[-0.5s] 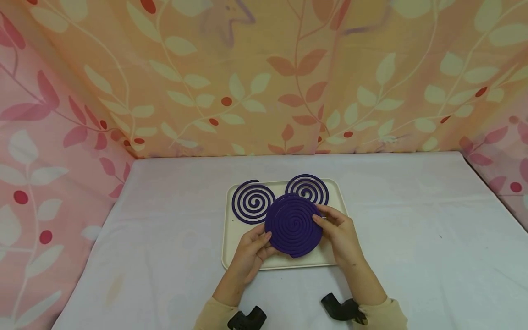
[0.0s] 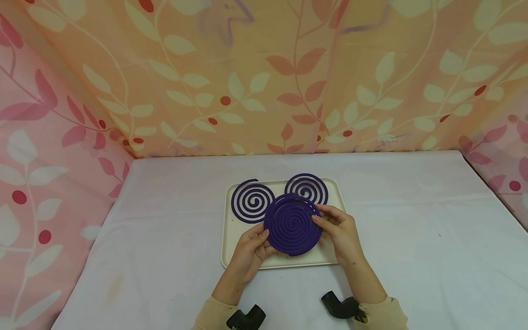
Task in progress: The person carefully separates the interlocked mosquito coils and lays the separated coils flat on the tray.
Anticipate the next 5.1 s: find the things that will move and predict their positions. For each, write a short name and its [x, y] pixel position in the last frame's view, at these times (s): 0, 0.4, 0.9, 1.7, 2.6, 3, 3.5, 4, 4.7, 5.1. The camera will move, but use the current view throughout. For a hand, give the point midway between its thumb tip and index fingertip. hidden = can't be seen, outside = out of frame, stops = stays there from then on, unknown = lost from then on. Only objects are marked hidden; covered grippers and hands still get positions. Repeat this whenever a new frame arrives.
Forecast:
purple spiral mosquito coil: [292, 225] [292, 225] [290, 226] [291, 226] [289, 224] [288, 226] [288, 226] [287, 224] [279, 231] [263, 241]
purple spiral mosquito coil: [294, 224] [294, 224] [295, 224] [295, 224] [294, 225] [292, 225] [292, 227] [293, 225] [300, 227] [309, 231]
left hand: [272, 226] [271, 226] [274, 226] [273, 226] [275, 229] [273, 229] [274, 227] [271, 228] [264, 230] [247, 231]
right hand: [312, 213] [313, 216] [310, 222] [310, 223] [308, 224] [307, 223] [307, 223] [309, 220] [316, 219] [322, 222]

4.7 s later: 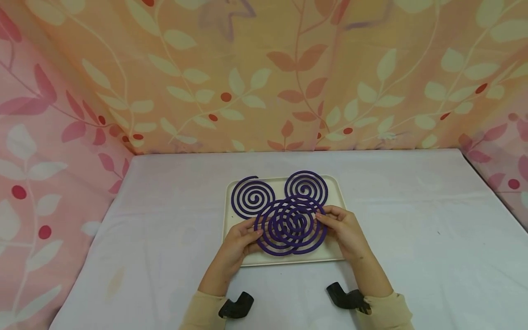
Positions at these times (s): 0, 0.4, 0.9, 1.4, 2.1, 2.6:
purple spiral mosquito coil: [279, 228] [263, 238] [255, 237] stops
purple spiral mosquito coil: [300, 225] [309, 229] [312, 230] [312, 232] [312, 236] [311, 237]
left hand: [264, 227] [247, 228] [237, 228] [233, 229] [237, 232] [234, 229]
right hand: [316, 217] [322, 219] [324, 221] [328, 216] stops

